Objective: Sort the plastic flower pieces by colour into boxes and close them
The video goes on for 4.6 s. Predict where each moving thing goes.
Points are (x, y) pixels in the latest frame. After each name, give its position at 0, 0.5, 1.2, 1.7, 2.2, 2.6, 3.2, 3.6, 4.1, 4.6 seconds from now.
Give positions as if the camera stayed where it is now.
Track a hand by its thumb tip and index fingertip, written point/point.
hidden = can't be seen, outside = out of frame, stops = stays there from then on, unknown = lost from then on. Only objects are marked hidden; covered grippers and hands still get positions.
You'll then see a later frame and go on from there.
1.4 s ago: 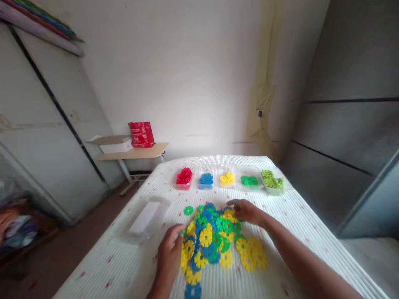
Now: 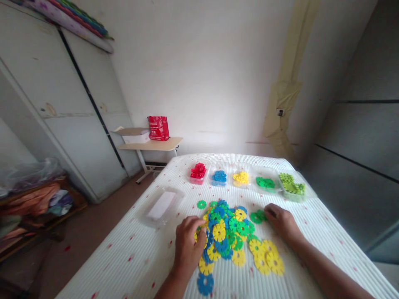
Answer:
yellow flower piece: (219, 231) (219, 230) (227, 200) hidden hidden hidden hidden hidden hidden hidden
blue flower piece: (222, 203) (222, 203) (222, 203) (222, 203) (224, 204) (220, 200) (219, 209) (219, 199) (217, 169) hidden
left hand: (202, 229)/(207, 223) (219, 236)/(219, 225) (226, 200)/(226, 201) (228, 181)/(229, 179) (219, 203)/(224, 201) (217, 200)/(219, 197) (215, 213)/(220, 209) (217, 200)/(216, 197) (218, 170)/(216, 167) (200, 211)/(201, 208)

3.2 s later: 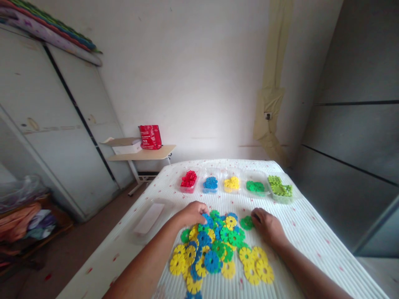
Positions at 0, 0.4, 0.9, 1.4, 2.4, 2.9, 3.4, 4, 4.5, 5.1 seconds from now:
blue flower piece: (208, 218) (206, 209) (206, 177) hidden hidden hidden hidden hidden hidden hidden
yellow flower piece: hidden hidden hidden hidden (202, 247) (202, 247) (200, 248) (197, 251) (196, 252) (184, 227)
left hand: (204, 223)/(209, 218) (205, 210)/(204, 206) (207, 178)/(205, 174) (188, 223)/(190, 219) (198, 223)/(201, 219) (197, 224)/(199, 222) (210, 239)/(207, 235) (195, 253)/(198, 245) (192, 253)/(193, 247) (183, 226)/(179, 224)

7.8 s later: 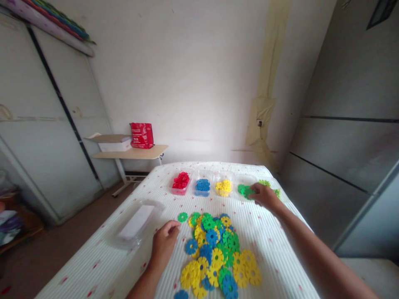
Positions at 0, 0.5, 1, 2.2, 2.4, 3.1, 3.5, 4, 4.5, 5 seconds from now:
green flower piece: (183, 217) (183, 217) (183, 218) (206, 219) (206, 220) (207, 218) (232, 187) hidden hidden hidden
left hand: (179, 228)/(181, 226) (178, 228)/(181, 227) (180, 218)/(180, 211) (203, 230)/(210, 220) (201, 232)/(208, 224) (205, 220)/(207, 216) (233, 187)/(231, 184) (209, 202)/(212, 201) (179, 233)/(185, 230) (178, 234)/(185, 231)
right hand: (250, 198)/(249, 195) (249, 223)/(249, 228) (249, 222)/(248, 226) (249, 222)/(247, 225) (249, 222)/(247, 225) (250, 222)/(248, 224) (254, 218)/(251, 219) (251, 220)/(249, 223) (228, 221)/(224, 213) (234, 222)/(231, 214)

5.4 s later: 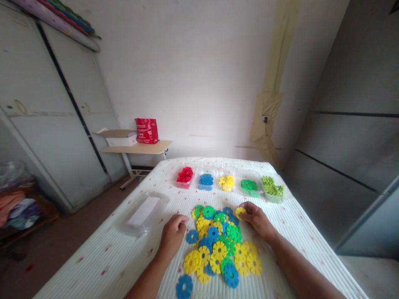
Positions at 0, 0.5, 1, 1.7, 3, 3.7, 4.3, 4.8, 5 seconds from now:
yellow flower piece: (241, 213) (256, 257) (255, 261) (257, 247) hidden hidden hidden hidden hidden
green flower piece: hidden hidden hidden (233, 235) (234, 232) (237, 230) (240, 226) hidden hidden
right hand: (239, 214)/(240, 211) (260, 269)/(250, 257) (258, 268)/(257, 262) (259, 250)/(254, 245) (239, 243)/(235, 229) (241, 237)/(233, 226) (246, 230)/(247, 227) (260, 209)/(258, 211) (259, 220)/(257, 223)

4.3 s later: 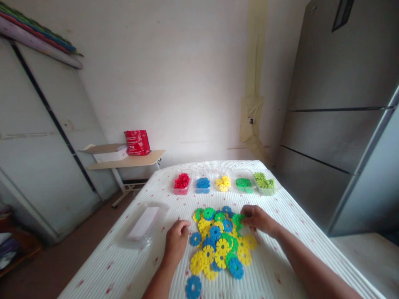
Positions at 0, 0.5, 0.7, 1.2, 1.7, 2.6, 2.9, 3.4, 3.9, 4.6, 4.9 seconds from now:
blue flower piece: hidden (233, 216) (233, 216) (233, 216) (233, 216) (233, 216) (233, 216) (233, 216) (233, 216) (238, 210) (231, 203)
left hand: (186, 228)/(190, 226) (185, 228)/(190, 227) (186, 227)/(190, 226) (201, 229)/(198, 223) (199, 228)/(198, 229) (214, 183)/(212, 180) (193, 207)/(194, 206) (188, 217)/(189, 215) stops
right hand: (244, 222)/(245, 220) (254, 202)/(253, 204) (255, 212)/(254, 215) (253, 211)/(253, 215) (254, 212)/(253, 215) (254, 211)/(253, 215) (254, 211)/(253, 215) (254, 211)/(253, 215) (252, 212)/(250, 216) (239, 214)/(235, 210) (232, 208)/(228, 203)

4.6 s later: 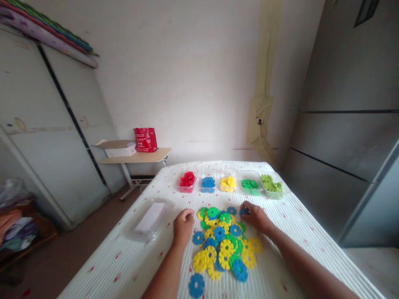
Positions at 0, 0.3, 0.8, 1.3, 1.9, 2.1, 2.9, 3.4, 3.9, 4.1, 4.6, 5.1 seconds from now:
blue flower piece: (244, 212) (237, 204) (232, 209) (206, 179) hidden hidden hidden hidden hidden hidden hidden hidden
blue flower piece: (232, 210) (232, 210) (231, 211) (208, 181) hidden hidden hidden hidden hidden hidden hidden hidden
yellow flower piece: (201, 214) (201, 214) (201, 214) (201, 214) (201, 214) (201, 214) (201, 215) (198, 215) (196, 214) (195, 214) (206, 221) (207, 222)
left hand: (192, 216)/(195, 213) (192, 215)/(195, 214) (192, 215)/(195, 213) (191, 215)/(194, 213) (192, 216)/(196, 213) (192, 216)/(196, 213) (200, 220)/(201, 211) (196, 221)/(196, 214) (193, 218)/(196, 214) (191, 218)/(194, 210) (201, 224)/(207, 214) (207, 224)/(206, 217)
right hand: (244, 216)/(241, 211) (238, 209)/(233, 204) (236, 212)/(233, 209) (221, 188)/(218, 186) (249, 211)/(247, 213) stops

